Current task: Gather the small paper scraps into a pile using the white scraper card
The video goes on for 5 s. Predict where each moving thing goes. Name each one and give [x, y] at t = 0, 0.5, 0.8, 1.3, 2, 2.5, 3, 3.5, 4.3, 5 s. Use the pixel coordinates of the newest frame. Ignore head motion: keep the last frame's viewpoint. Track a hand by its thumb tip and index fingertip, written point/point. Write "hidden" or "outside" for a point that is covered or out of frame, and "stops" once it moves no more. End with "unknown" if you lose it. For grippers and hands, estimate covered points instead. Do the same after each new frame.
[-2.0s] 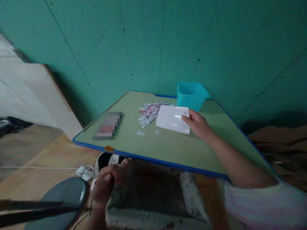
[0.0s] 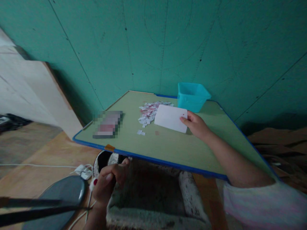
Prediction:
white scraper card: [171, 118] [174, 116] [173, 116] [176, 117] [179, 119] [180, 119] [174, 120] [175, 121] [173, 120] [165, 135]
small pink paper scrap: [157, 133] [157, 133] [157, 133] [157, 133] [157, 133] [157, 133] [157, 133] [157, 133] [157, 133] [149, 147]
right hand: [180, 118]/[178, 115] [183, 116]/[181, 113] [182, 116]/[180, 114] [184, 115]/[184, 116] [188, 115]/[186, 115] [188, 115]/[186, 115] [183, 117]/[181, 115] [183, 117]/[181, 115] [183, 119]/[181, 117] [176, 136]/[171, 132]

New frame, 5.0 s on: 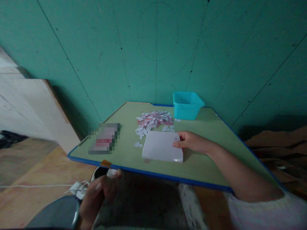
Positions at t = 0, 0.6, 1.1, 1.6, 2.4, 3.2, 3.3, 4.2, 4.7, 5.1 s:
white scraper card: [163, 146] [161, 147] [159, 154] [161, 156] [173, 117] [169, 122] [168, 124] [166, 124] [170, 121] [165, 123]
left hand: [99, 185]/[106, 198] [106, 183]/[113, 196] [105, 183]/[111, 193] [107, 181]/[111, 194] [108, 180]/[110, 194] [110, 179]/[111, 194] stops
right hand: [174, 146]/[169, 143] [171, 147]/[169, 144] [171, 154]/[166, 150] [174, 158]/[168, 154] [181, 121]/[179, 117] [178, 125]/[175, 122] [179, 125]/[175, 121] [176, 126]/[173, 123] [179, 124]/[176, 121] [175, 126]/[173, 123]

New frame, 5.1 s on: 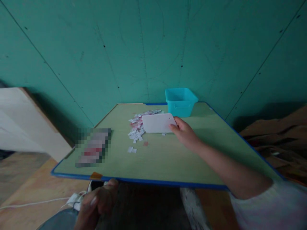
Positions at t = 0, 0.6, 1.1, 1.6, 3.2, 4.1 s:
white scraper card: [159, 123] [158, 130] [156, 141] [161, 138] [160, 136] [161, 134]
right hand: [170, 126]/[167, 123] [169, 129]/[165, 123] [168, 138]/[163, 133] [173, 134]/[167, 131] [170, 133]/[166, 131] [171, 131]/[166, 129]

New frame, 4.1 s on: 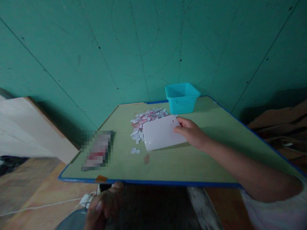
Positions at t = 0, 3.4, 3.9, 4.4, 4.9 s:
white scraper card: [164, 133] [163, 145] [161, 142] [161, 146] [161, 148]
right hand: [174, 129]/[169, 127] [172, 135]/[169, 134] [171, 134]/[167, 133] [171, 138]/[168, 136] [170, 139]/[167, 137]

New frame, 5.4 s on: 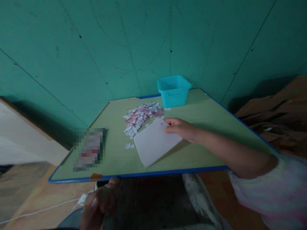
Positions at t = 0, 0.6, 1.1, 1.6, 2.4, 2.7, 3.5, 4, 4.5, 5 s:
white scraper card: [156, 142] [159, 148] [156, 152] [157, 140] [155, 127] [150, 121] [155, 125] [158, 123] [158, 123] [156, 127]
right hand: [164, 132]/[160, 130] [167, 139]/[158, 132] [169, 143]/[160, 135] [167, 135]/[160, 128] [165, 127]/[161, 120] [161, 120]/[156, 114] [165, 123]/[160, 119] [166, 120]/[162, 117] [167, 120]/[163, 117] [166, 124]/[161, 120]

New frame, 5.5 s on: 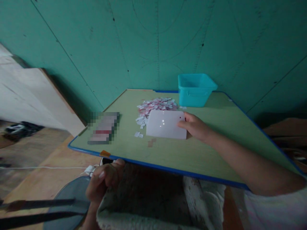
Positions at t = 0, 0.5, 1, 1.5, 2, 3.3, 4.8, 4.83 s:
white scraper card: [166, 125] [163, 128] [161, 131] [159, 135] [157, 143] [159, 141] [157, 148] [157, 148]
right hand: [177, 124]/[173, 120] [174, 128]/[170, 124] [173, 131]/[169, 126] [171, 136]/[167, 131] [170, 143]/[166, 138] [172, 143]/[167, 138] [171, 152]/[164, 147] [171, 152]/[165, 147]

